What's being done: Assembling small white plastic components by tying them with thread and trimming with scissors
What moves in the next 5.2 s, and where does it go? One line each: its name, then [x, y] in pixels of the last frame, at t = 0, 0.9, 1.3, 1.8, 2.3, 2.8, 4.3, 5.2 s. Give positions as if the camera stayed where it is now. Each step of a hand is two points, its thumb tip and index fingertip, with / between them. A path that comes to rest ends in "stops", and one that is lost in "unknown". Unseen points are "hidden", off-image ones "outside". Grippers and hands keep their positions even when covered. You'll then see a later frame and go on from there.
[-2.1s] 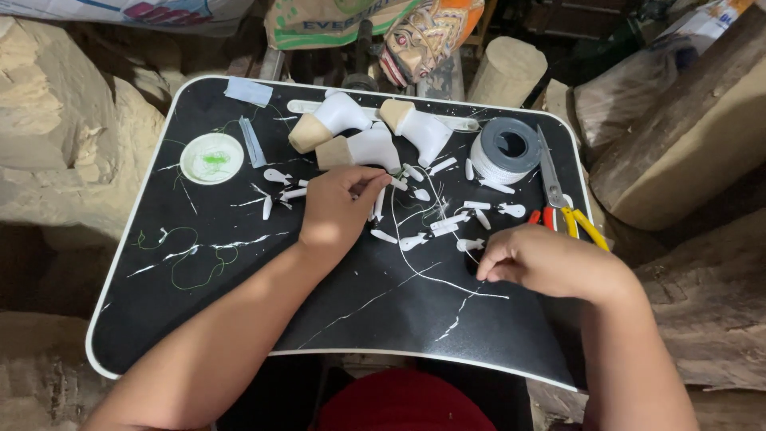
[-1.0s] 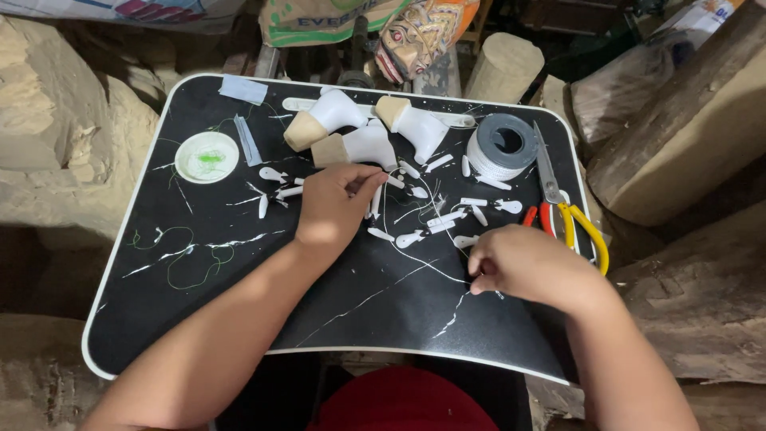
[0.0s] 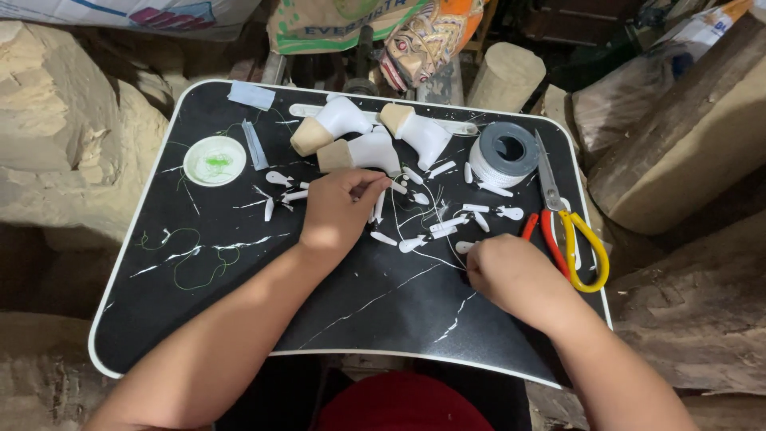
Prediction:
white thread: [438, 259] [444, 212] [468, 192] [475, 188] [477, 181] [478, 182] [480, 183] [471, 192]
white jointed puppet arm: [378, 218] [376, 226] [383, 230] [395, 240] [396, 236] [395, 246] [382, 217] [374, 227]
white jointed puppet arm: [409, 193] [416, 201] [415, 205] [415, 211] [416, 208] [420, 211] [399, 195] [402, 200]
left hand: [385, 176]/[385, 173] [389, 182]/[393, 179] [390, 189]/[392, 191] [391, 195]/[392, 202] [385, 189]/[391, 190] [407, 223]/[405, 203] [382, 185]/[372, 197] [371, 180]/[371, 186]
right hand: [468, 280]/[475, 276] [482, 227]/[474, 208] [521, 179]/[526, 165] [548, 162]/[556, 154] [549, 159]/[554, 152] [554, 155]/[558, 149] [571, 147]/[577, 151] [533, 159]/[525, 161]

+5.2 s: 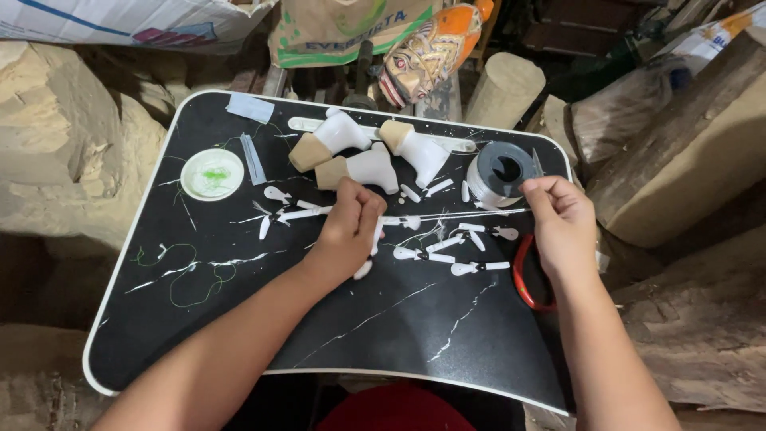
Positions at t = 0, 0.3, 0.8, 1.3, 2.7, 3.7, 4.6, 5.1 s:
white thread: [469, 214] [462, 231] [428, 295] [423, 276] [401, 237] [446, 243] [441, 249] [434, 251]
white jointed puppet arm: [373, 248] [377, 260] [382, 264] [396, 274] [416, 279] [404, 279] [406, 273] [431, 267]
white jointed puppet arm: [401, 221] [409, 234] [411, 234] [436, 228] [476, 242] [449, 258] [451, 258] [439, 246]
left hand: [371, 202]/[371, 207] [375, 206]/[377, 211] [380, 210]/[376, 214] [401, 238]/[405, 241] [369, 191]/[369, 196] [398, 255]/[403, 227] [410, 249]/[406, 247] [417, 252]/[421, 253]
right hand: [530, 182]/[523, 183] [510, 191]/[502, 189] [441, 249]/[436, 255] [417, 243]/[421, 260] [424, 258]/[429, 257] [471, 245]/[463, 241] [461, 259]/[457, 256] [449, 259]/[442, 261]

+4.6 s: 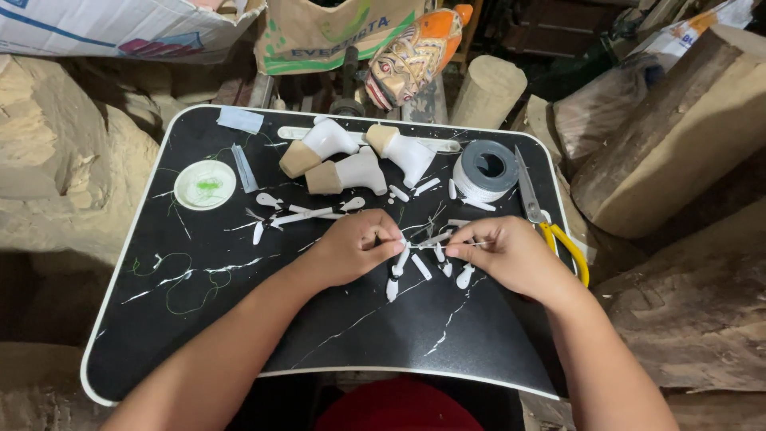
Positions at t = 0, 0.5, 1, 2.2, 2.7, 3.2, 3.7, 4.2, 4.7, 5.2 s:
white thread: [431, 245] [424, 248] [431, 244] [441, 242] [435, 240] [405, 245] [430, 244] [431, 245] [421, 222] [416, 220]
white jointed puppet arm: [397, 271] [421, 264] [416, 276] [417, 275] [405, 271] [399, 269] [404, 271] [414, 273] [440, 243] [438, 248]
white jointed puppet arm: [440, 254] [428, 243] [416, 232] [418, 218] [420, 214] [428, 223] [419, 219] [417, 213] [454, 189] [450, 193]
left hand: [400, 247]/[396, 246] [407, 249]/[411, 251] [410, 249]/[413, 249] [415, 248]/[420, 240] [417, 246]/[417, 242] [412, 250]/[413, 244] [406, 252]/[388, 259] [403, 244]/[404, 241] [396, 218]/[399, 219] [385, 208]/[389, 219]
right hand: [450, 255]/[446, 252] [439, 255]/[432, 258] [425, 252]/[421, 245] [423, 247]/[423, 240] [420, 245]/[417, 246] [426, 246]/[424, 241] [416, 244]/[410, 242] [414, 250]/[410, 242] [447, 219]/[447, 213] [440, 219]/[442, 211]

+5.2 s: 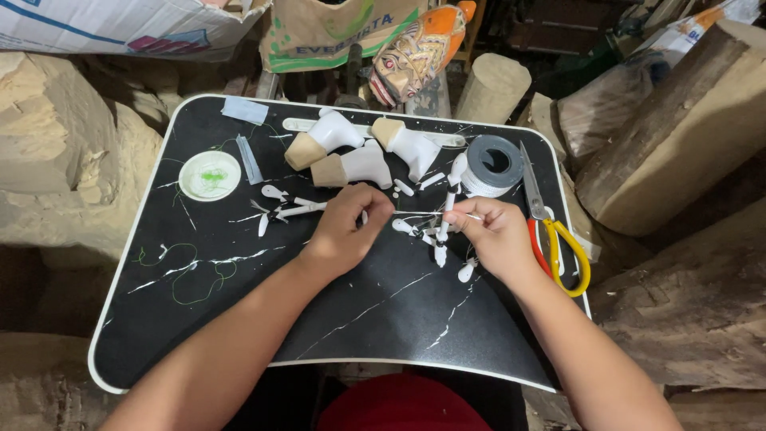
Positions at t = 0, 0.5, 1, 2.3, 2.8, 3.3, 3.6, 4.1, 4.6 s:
white thread: [419, 213] [417, 215] [426, 216] [425, 213] [429, 208] [431, 205] [425, 214] [426, 235] [426, 227]
white jointed puppet arm: [442, 242] [438, 238] [442, 237] [449, 233] [452, 234] [452, 232] [441, 240] [406, 269] [388, 258]
white jointed puppet arm: [454, 187] [449, 192] [456, 187] [460, 182] [460, 181] [464, 177] [461, 188] [436, 197] [426, 223]
left hand: [389, 201]/[393, 213] [386, 211]/[395, 207] [400, 229]/[399, 226] [389, 218]/[392, 219] [356, 192]/[359, 196] [329, 171]/[333, 161] [416, 239]/[414, 187] [412, 233]/[425, 226] [419, 236]/[415, 230]
right hand: [443, 212]/[446, 205] [443, 215]/[442, 208] [447, 212]/[447, 205] [454, 208]/[456, 200] [455, 210]/[457, 202] [455, 205]/[457, 198] [452, 214]/[452, 208] [420, 235]/[419, 235] [428, 235]/[427, 212]

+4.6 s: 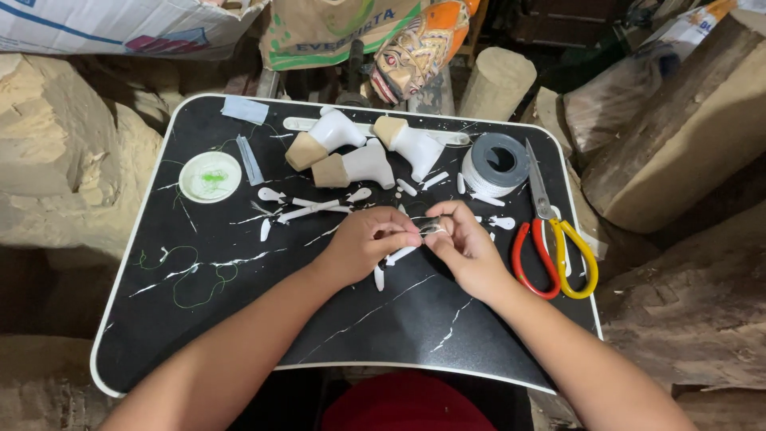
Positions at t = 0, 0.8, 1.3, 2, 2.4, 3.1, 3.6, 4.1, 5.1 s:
white jointed puppet arm: [390, 261] [392, 266] [394, 266] [399, 269] [419, 263] [410, 256] [412, 252] [409, 266] [404, 264]
white jointed puppet arm: [429, 225] [410, 206] [414, 206] [416, 207] [423, 203] [428, 202] [433, 203] stops
left hand: [421, 239]/[417, 232] [417, 233]/[420, 227] [412, 226]/[415, 224] [412, 233]/[414, 231] [405, 219]/[404, 218] [406, 229]/[405, 223] [408, 231]/[407, 225] [410, 231]/[406, 225] [406, 236]/[407, 235]
right hand: [430, 237]/[430, 214] [426, 226]/[418, 220] [417, 233]/[414, 222] [420, 228]/[417, 221] [428, 221]/[428, 217] [417, 227]/[413, 221] [418, 228]/[418, 218] [411, 235]/[406, 229] [412, 234]/[412, 226]

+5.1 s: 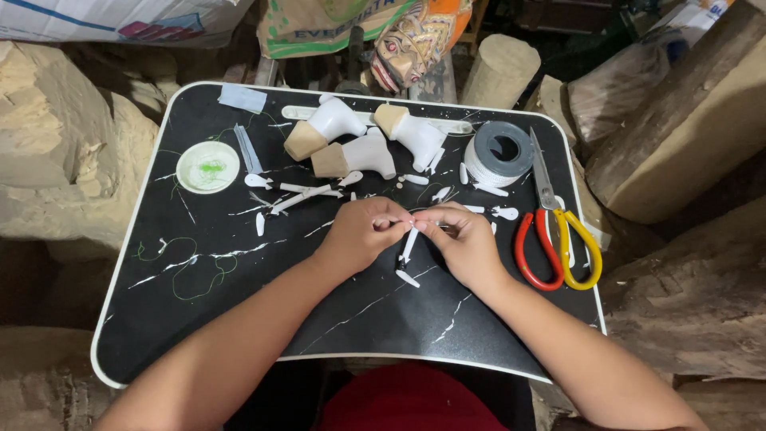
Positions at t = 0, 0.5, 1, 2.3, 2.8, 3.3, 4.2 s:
left hand: [408, 227]/[408, 225] [410, 222]/[401, 211] [409, 221]/[413, 216] [406, 218]/[405, 216] [402, 217]/[404, 213] [395, 209]/[398, 212] [399, 233]/[403, 230]
right hand: [414, 225]/[414, 216] [418, 228]/[414, 225] [421, 225]/[416, 225] [420, 233]/[417, 216] [412, 232]/[409, 223] stops

